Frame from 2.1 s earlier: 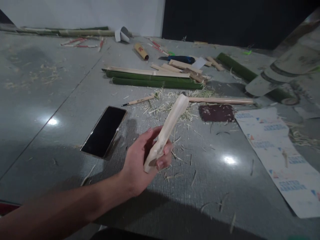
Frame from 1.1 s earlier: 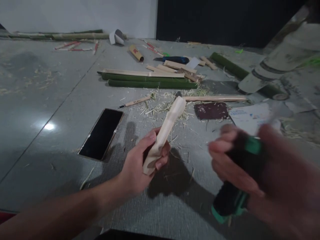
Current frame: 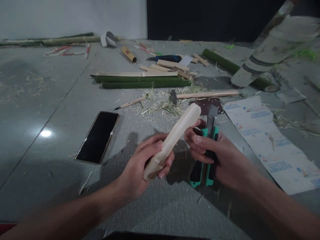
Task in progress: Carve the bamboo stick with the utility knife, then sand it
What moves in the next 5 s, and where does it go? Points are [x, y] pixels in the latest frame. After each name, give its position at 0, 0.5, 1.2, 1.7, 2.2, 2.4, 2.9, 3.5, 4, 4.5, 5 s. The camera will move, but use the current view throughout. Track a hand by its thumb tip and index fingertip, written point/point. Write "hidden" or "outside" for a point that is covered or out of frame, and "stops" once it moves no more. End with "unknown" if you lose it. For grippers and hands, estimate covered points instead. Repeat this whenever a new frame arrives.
pale carved bamboo stick: [173, 140] [170, 139] [164, 136] [168, 137] [172, 139] [172, 139] [169, 138] [170, 141] [167, 138] [171, 139] [187, 156]
green and black utility knife: [207, 150] [206, 149] [191, 152] [188, 154] [190, 159] [189, 159] [192, 151] [206, 138] [187, 156] [190, 155] [234, 119]
left hand: [164, 140]/[174, 142] [162, 145]/[175, 139] [160, 135]/[165, 128] [163, 138]/[168, 125] [168, 142]/[172, 127] [168, 141]/[172, 127] [166, 140]/[170, 129] [168, 141]/[173, 131] [164, 139]/[166, 128] [168, 142]/[171, 131] [178, 160]/[187, 150]
right hand: [191, 137]/[193, 128] [194, 129]/[194, 134] [182, 154]/[179, 152] [178, 156]/[177, 153] [179, 158]/[178, 154] [179, 158]/[178, 154] [180, 149]/[182, 148] [194, 137]/[192, 134] [176, 157]/[177, 154] [180, 154]/[182, 151] [210, 122]/[209, 121]

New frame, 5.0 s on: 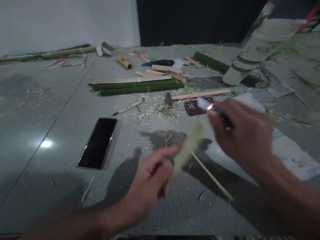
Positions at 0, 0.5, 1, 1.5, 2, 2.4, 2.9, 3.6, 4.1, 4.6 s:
pale carved bamboo stick: [182, 155] [163, 139] [163, 141] [162, 143] [164, 143] [165, 143] [161, 143] [166, 146] stops
green and black utility knife: [223, 117] [193, 141] [191, 147] [183, 155] [182, 155] [184, 157] [207, 130] [185, 159] [193, 140] [187, 152]
left hand: [174, 160]/[183, 149] [160, 141]/[165, 128] [159, 141]/[160, 125] [159, 139]/[158, 125] [162, 143]/[161, 126] [162, 142]/[165, 126] [159, 142]/[162, 125] [162, 144]/[162, 131] [163, 146]/[165, 130] [163, 147]/[165, 132]
right hand: [202, 121]/[201, 121] [185, 141]/[183, 140] [181, 148]/[180, 147] [173, 158]/[174, 155] [172, 157]/[174, 155] [172, 159]/[174, 156] [195, 129]/[192, 129] [174, 162]/[175, 158] [184, 140]/[184, 139] [179, 149]/[181, 148]

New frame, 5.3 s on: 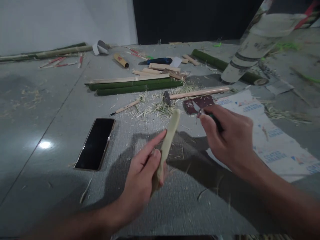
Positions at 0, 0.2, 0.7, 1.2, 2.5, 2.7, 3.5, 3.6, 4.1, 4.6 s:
pale carved bamboo stick: [166, 148] [159, 144] [160, 145] [160, 145] [158, 144] [159, 145] [159, 144] [157, 145] [159, 144] [166, 150]
green and black utility knife: [214, 120] [195, 138] [179, 157] [180, 158] [178, 156] [178, 158] [200, 134] [187, 148] [181, 158] [219, 115]
left hand: [161, 149]/[164, 133] [157, 141]/[158, 125] [155, 141]/[154, 126] [154, 141]/[158, 126] [156, 138]/[158, 152] [158, 141]/[159, 154] [157, 140]/[161, 155] [156, 139]/[158, 154] [153, 142]/[156, 160] [158, 148]/[159, 165]
right hand: [202, 116]/[199, 118] [186, 137]/[183, 137] [168, 160]/[171, 157] [169, 157]/[173, 155] [168, 158]/[171, 156] [167, 160]/[170, 157] [188, 135]/[187, 134] [177, 148]/[178, 147] [171, 160]/[174, 158] [203, 114]/[201, 114]

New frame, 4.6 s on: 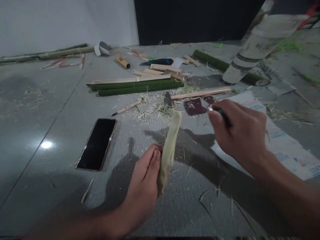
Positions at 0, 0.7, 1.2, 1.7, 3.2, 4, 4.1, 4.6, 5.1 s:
pale carved bamboo stick: [169, 150] [166, 146] [168, 147] [159, 147] [163, 151] [166, 155] [167, 157] [163, 135] [149, 138]
green and black utility knife: [222, 115] [189, 151] [228, 109] [181, 156] [182, 157] [222, 108] [215, 116] [222, 122] [212, 137]
left hand: [161, 148]/[161, 165] [162, 143]/[163, 159] [162, 146]/[165, 162] [160, 143]/[165, 157] [164, 148]/[169, 166] [165, 150]/[170, 171] [167, 151]/[170, 170] [153, 138]/[170, 128] [161, 141]/[164, 136]
right hand: [207, 115]/[205, 115] [177, 152]/[181, 149] [216, 106]/[212, 108] [170, 159]/[173, 156] [172, 161]/[175, 158] [211, 108]/[209, 113] [202, 115]/[200, 115] [199, 117]/[204, 122] [188, 140]/[195, 148]

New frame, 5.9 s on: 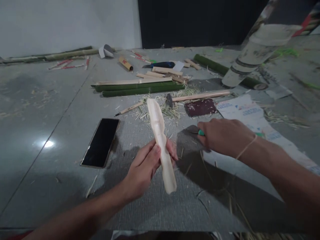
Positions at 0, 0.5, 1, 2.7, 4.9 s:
pale carved bamboo stick: [162, 144] [160, 134] [156, 135] [148, 128] [149, 129]
green and black utility knife: [205, 133] [228, 118] [199, 131] hidden hidden
left hand: [161, 142]/[171, 155] [159, 139]/[169, 151] [175, 157]/[167, 150] [156, 133]/[159, 140] [156, 135]/[161, 142]
right hand: [200, 133]/[205, 135] [204, 124]/[213, 127] [185, 137]/[187, 142] unknown

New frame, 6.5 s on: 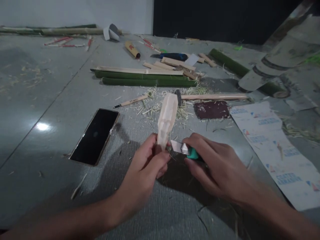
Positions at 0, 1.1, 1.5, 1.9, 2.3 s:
green and black utility knife: [194, 153] [190, 157] [189, 159] [186, 159] [185, 159]
left hand: [170, 149]/[169, 153] [182, 157]/[177, 150] [183, 157]/[177, 157] [181, 154]/[174, 161] [179, 153]/[171, 164]
right hand: [187, 156]/[182, 150] [183, 161]/[177, 149] stops

